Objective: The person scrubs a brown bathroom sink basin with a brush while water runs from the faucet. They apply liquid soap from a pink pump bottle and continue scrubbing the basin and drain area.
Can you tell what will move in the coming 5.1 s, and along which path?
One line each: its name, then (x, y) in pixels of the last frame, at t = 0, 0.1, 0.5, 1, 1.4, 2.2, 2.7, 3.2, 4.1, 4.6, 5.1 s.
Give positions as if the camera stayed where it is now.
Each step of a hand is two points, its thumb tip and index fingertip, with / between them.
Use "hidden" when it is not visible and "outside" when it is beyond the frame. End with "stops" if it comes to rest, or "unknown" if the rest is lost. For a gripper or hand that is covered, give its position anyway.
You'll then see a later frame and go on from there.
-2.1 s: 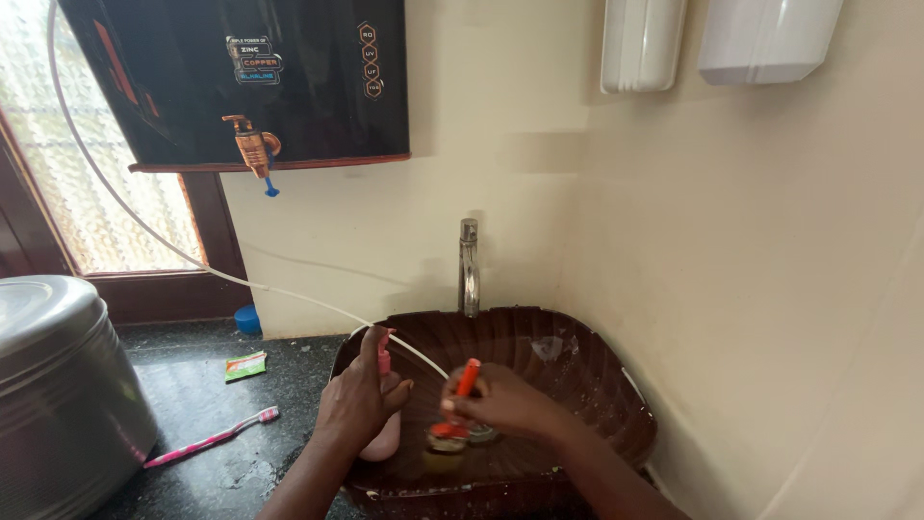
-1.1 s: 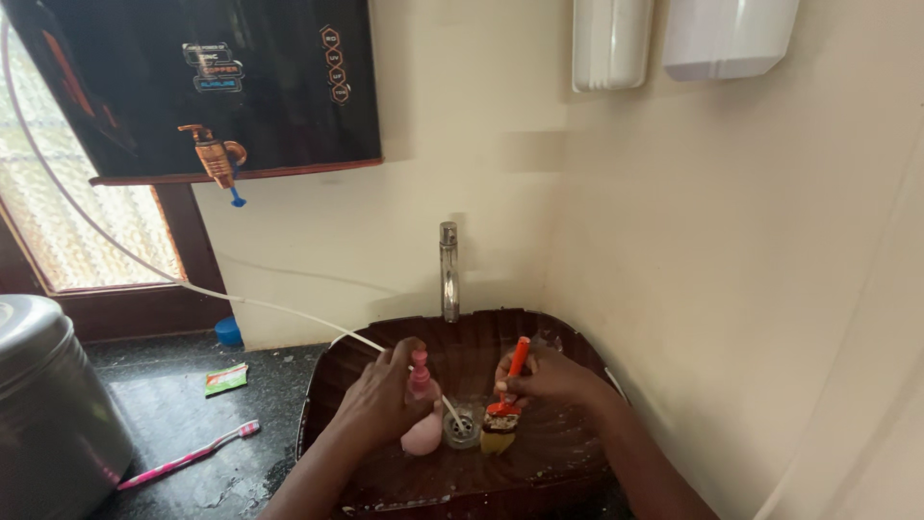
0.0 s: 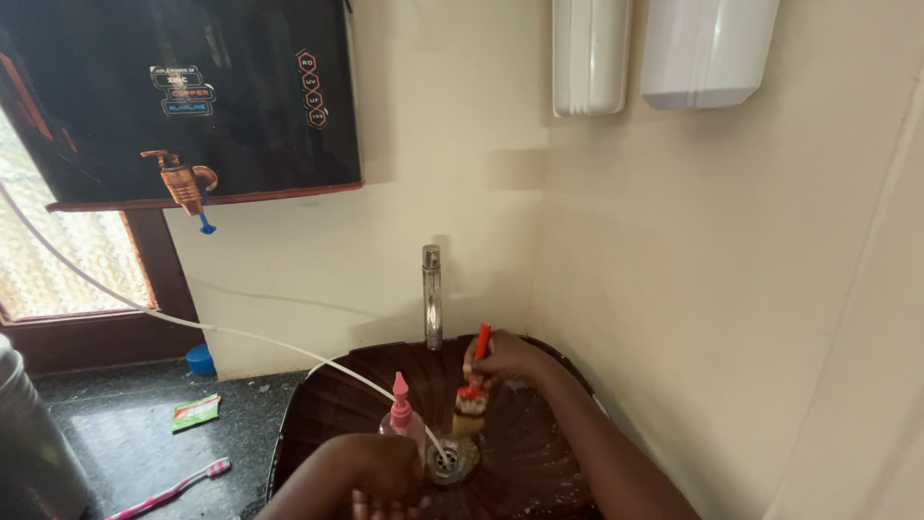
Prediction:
orange-handled paintbrush: (474, 384) (474, 386) (451, 394) (481, 351) (525, 331) (548, 420) (507, 413) (479, 391) (464, 379) (468, 381) (467, 397)
left hand: (413, 490)/(412, 502) (381, 470)/(378, 480) (386, 367)/(389, 366) (389, 362)/(391, 356) (384, 361)/(386, 354) (382, 359)/(385, 353) (363, 434)/(350, 428) (362, 456)/(346, 444) (362, 452)/(347, 447) stops
right hand: (467, 369)/(472, 370) (464, 373)/(469, 374) (456, 377)/(458, 373) (477, 341)/(483, 336) (515, 331)/(516, 322) (537, 390)/(537, 389) (502, 392)/(504, 389) (463, 360)/(470, 360) (456, 388)/(454, 382) (460, 396)/(462, 389) (462, 400)/(463, 393)

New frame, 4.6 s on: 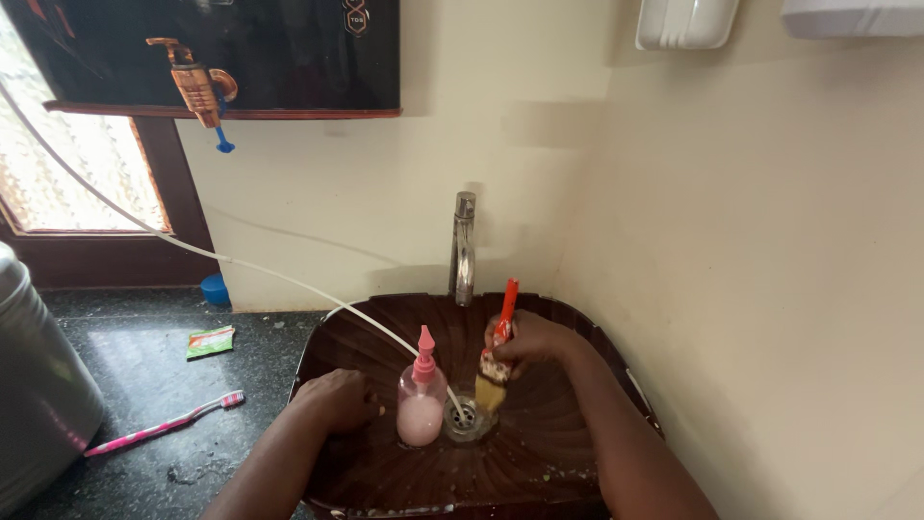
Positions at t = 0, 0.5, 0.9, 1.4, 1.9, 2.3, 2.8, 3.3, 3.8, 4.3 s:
orange-handled paintbrush: (500, 347) (498, 364) (499, 335) (488, 337) (504, 336) (502, 343) (477, 369) (496, 378) (498, 365) (465, 365)
pink soap pump bottle: (420, 397) (420, 397) (420, 397) (420, 397) (420, 397) (420, 397) (420, 397) (423, 392) (386, 359) (386, 363)
left hand: (380, 408)/(361, 406) (382, 406)/(362, 406) (383, 414)/(366, 410) (385, 416)/(361, 419) (383, 415)/(357, 419) (380, 416)/(355, 419) (380, 414)/(358, 413) (418, 426)/(424, 348) (399, 374)/(383, 329) (399, 377)/(384, 333)
right hand: (490, 362)/(492, 354) (493, 367)/(493, 359) (495, 345)/(491, 338) (482, 362)/(467, 350) (497, 357)/(487, 348) (499, 363)/(484, 353) (483, 391)/(459, 382) (504, 397)/(478, 394) (495, 384)/(477, 376) (458, 380)/(453, 371)

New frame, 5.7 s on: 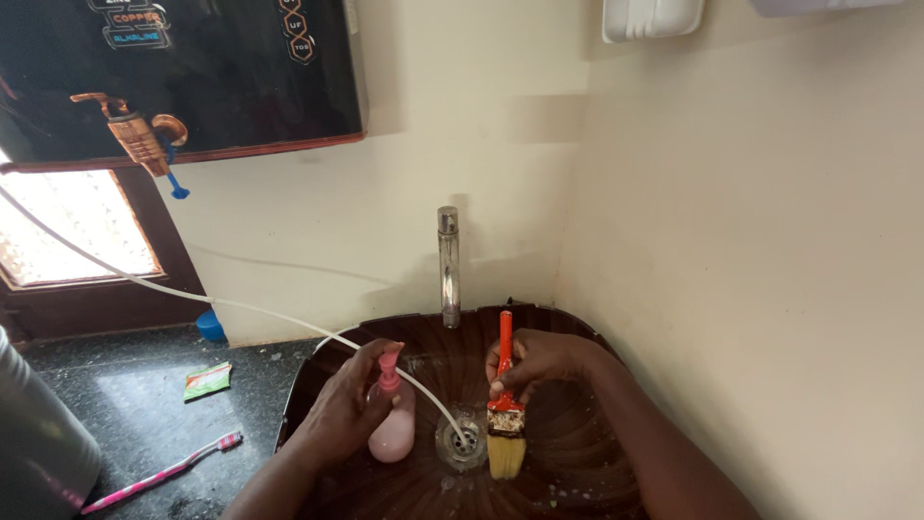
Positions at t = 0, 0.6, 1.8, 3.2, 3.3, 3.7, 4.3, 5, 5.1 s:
orange-handled paintbrush: (505, 397) (508, 393) (512, 334) (504, 344) (498, 338) (502, 363) (505, 358) (510, 370) (534, 372)
pink soap pump bottle: (390, 413) (389, 417) (388, 433) (409, 438) (414, 444) (415, 435) (415, 424) (397, 425) (389, 419)
left hand: (397, 392)/(393, 343) (399, 381)/(405, 339) (393, 376)/(395, 350) (432, 434)/(425, 339) (439, 437)/(432, 339) (444, 415)/(442, 320) (452, 396)/(448, 311) (433, 397)/(429, 304) (428, 392)/(420, 299)
right hand: (494, 389)/(495, 387) (498, 385)/(497, 381) (506, 330)/(509, 322) (504, 340)/(502, 332) (500, 338)/(497, 332) (497, 366)/(494, 357) (499, 338)/(503, 331) (508, 349)/(512, 341) (524, 352)/(529, 346)

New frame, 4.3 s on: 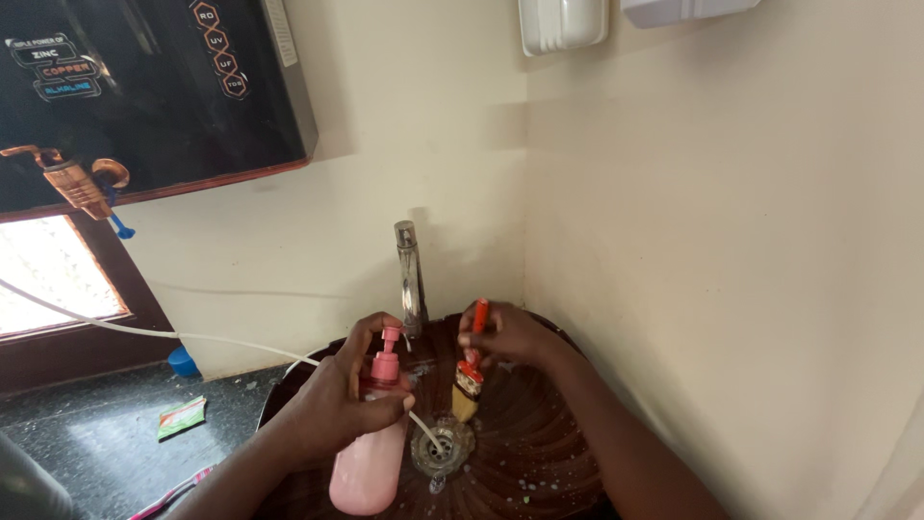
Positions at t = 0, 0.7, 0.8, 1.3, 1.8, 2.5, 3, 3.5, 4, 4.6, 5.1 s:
orange-handled paintbrush: (471, 363) (475, 374) (498, 373) (460, 439) (451, 436) (374, 467) (380, 462) (401, 467) (413, 465) stops
pink soap pump bottle: (372, 433) (356, 436) (348, 431) (313, 453) (316, 459) (330, 420) (348, 415) (353, 406) (358, 413) (355, 422) (355, 427)
left hand: (406, 404)/(400, 323) (388, 406)/(382, 317) (383, 402)/(372, 314) (361, 419)/(351, 340) (355, 422)/(346, 345) (355, 389)/(337, 314) (363, 381)/(333, 307) (383, 401)/(302, 295) (384, 397)/(339, 301) (380, 402)/(350, 312) (383, 408)/(357, 319)
right hand: (463, 344)/(468, 337) (472, 354)/(475, 346) (487, 355)/(492, 349) (437, 424)/(441, 413) (431, 414)/(430, 404) (390, 425)/(386, 419) (386, 435)/(365, 399) (373, 462)/(351, 413) (374, 469)/(355, 421) (374, 479)/(360, 434) (375, 481)/(359, 434)

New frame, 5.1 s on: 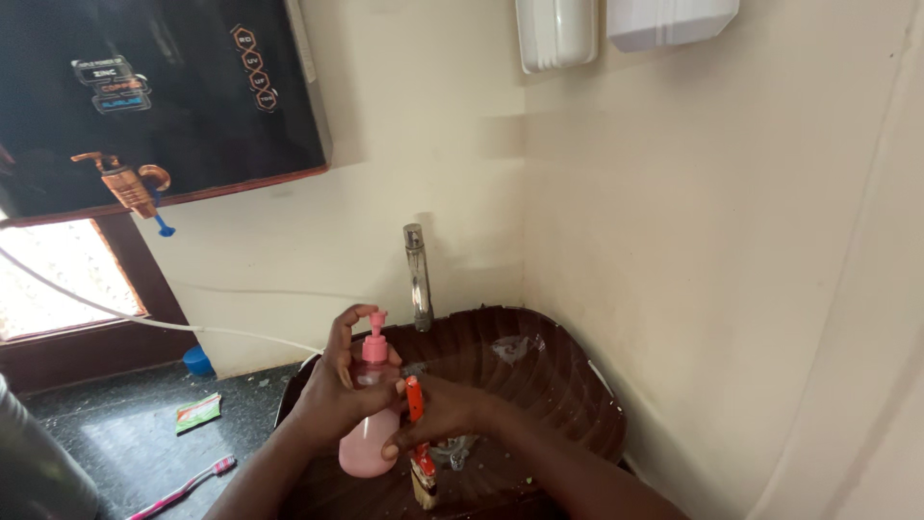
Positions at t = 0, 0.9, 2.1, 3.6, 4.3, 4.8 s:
orange-handled paintbrush: (420, 443) (439, 406) (385, 397) (475, 357) (468, 352) (475, 360)
pink soap pump bottle: (371, 404) (283, 437) (185, 478) (198, 497) (187, 493) (187, 493)
left hand: (397, 386)/(373, 306) (321, 405)/(304, 326) (212, 453)/(162, 434) (224, 490)/(156, 398) (405, 424)/(402, 419) (423, 426)/(407, 438)
right hand: (390, 453)/(373, 414) (413, 376)/(409, 365) (394, 411)/(389, 408) (471, 342)/(471, 340) (462, 360)/(454, 352) (469, 360)/(463, 358)

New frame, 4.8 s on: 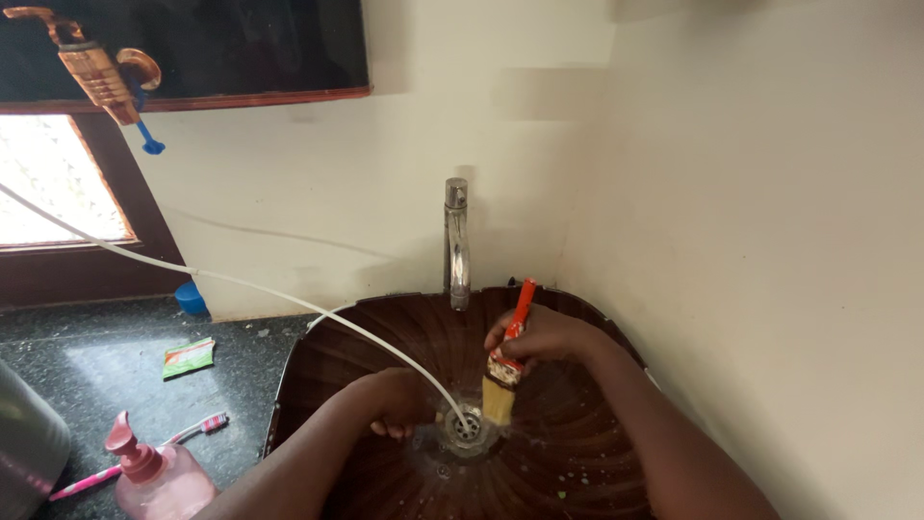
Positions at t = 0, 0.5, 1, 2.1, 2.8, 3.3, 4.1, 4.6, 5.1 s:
orange-handled paintbrush: (508, 354) (491, 360) (472, 353) (471, 355) (489, 343) (480, 340) (502, 340) (489, 351) (469, 357)
left hand: (439, 420)/(419, 429) (448, 351)/(440, 356) (442, 336)/(440, 324) (478, 387)/(462, 339) (432, 334)/(437, 301) (435, 339)/(436, 304) (427, 339)/(439, 311) (428, 338)/(436, 311) (424, 346)/(426, 317)
right hand: (503, 353)/(494, 348) (484, 366)/(476, 358) (474, 367)/(468, 351) (472, 383)/(472, 373) (497, 366)/(487, 355) (483, 364)/(478, 358) (506, 363)/(497, 355) (495, 372)/(481, 366) (462, 374)/(452, 370)

